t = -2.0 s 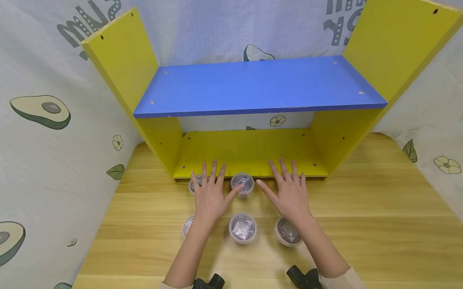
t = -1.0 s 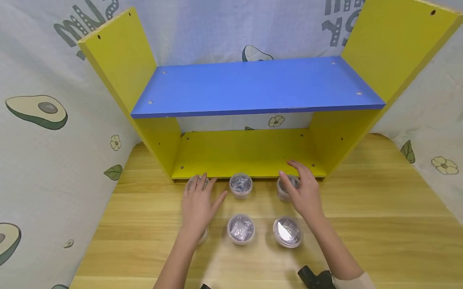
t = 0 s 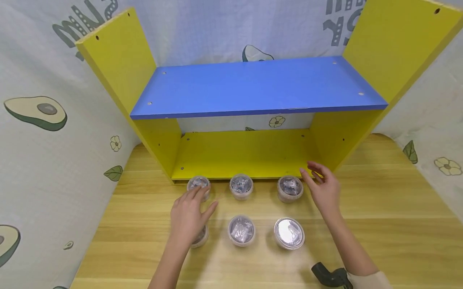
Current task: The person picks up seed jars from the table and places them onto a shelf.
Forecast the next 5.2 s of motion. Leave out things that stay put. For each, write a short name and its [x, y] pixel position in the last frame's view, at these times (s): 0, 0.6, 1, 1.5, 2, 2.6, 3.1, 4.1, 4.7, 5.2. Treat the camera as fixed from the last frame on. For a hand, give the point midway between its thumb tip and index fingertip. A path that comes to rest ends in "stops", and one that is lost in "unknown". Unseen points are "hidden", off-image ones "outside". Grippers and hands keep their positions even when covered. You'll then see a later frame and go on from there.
left hand: [221, 197] [213, 206] [211, 210] [212, 213] [210, 214] [215, 225] [213, 230] [211, 232] [214, 228] [216, 227]
right hand: [314, 168] [337, 169] [351, 165] [352, 164] [353, 160] [346, 157] stops

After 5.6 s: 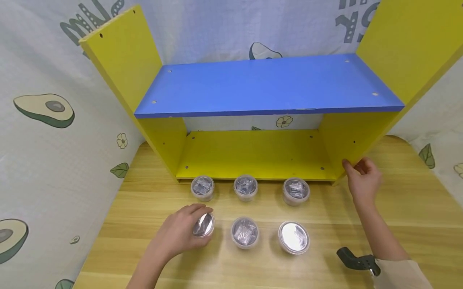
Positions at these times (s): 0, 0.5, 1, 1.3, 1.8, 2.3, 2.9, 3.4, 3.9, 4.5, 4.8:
clear seed jar with pink label: [203, 225] [203, 217] [204, 214] [207, 215] [209, 216] [206, 211] [205, 195] [201, 177] [197, 166] [185, 141] [182, 125]
left hand: [219, 226] [219, 219] [221, 215] [224, 217] [227, 219] [225, 214] [224, 197] [219, 181] [216, 169] [204, 141] [202, 126]

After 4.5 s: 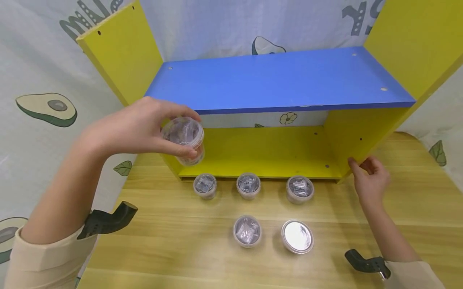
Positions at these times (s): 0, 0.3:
clear seed jar with pink label: [184, 140] [181, 123]
left hand: [204, 140] [202, 124]

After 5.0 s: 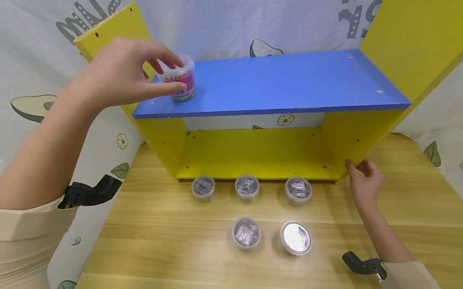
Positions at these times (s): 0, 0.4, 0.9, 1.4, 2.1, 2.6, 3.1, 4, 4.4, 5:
left hand: [188, 77] [191, 95] [197, 112] [205, 127] [223, 155] [230, 169] [239, 183] [256, 211] [258, 224] [260, 236]

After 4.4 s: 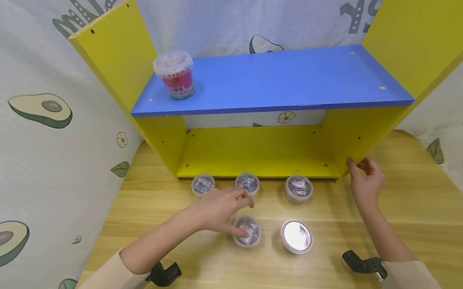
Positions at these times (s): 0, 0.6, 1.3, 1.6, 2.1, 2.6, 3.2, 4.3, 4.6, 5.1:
clear seed jar with pink label: [247, 232] [248, 232] [249, 234] [249, 234] [249, 233] [249, 234] [250, 234] [252, 222] [252, 218] [251, 215]
left hand: [258, 223] [260, 235] [262, 237] [261, 236] [262, 237] [262, 237] [263, 238] [264, 225] [264, 220] [263, 217]

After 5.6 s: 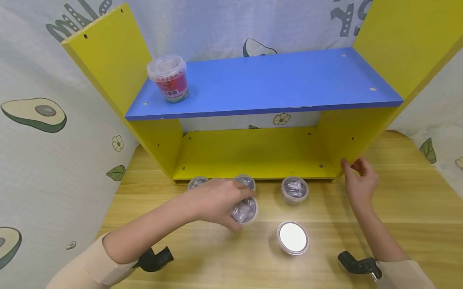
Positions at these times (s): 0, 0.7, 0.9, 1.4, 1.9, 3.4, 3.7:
clear seed jar with pink label: [244, 210] [243, 200] [243, 197] [242, 184] [241, 169] [236, 130] hidden
left hand: [257, 213] [258, 206] [258, 204] [257, 188] [256, 172] [251, 131] unknown

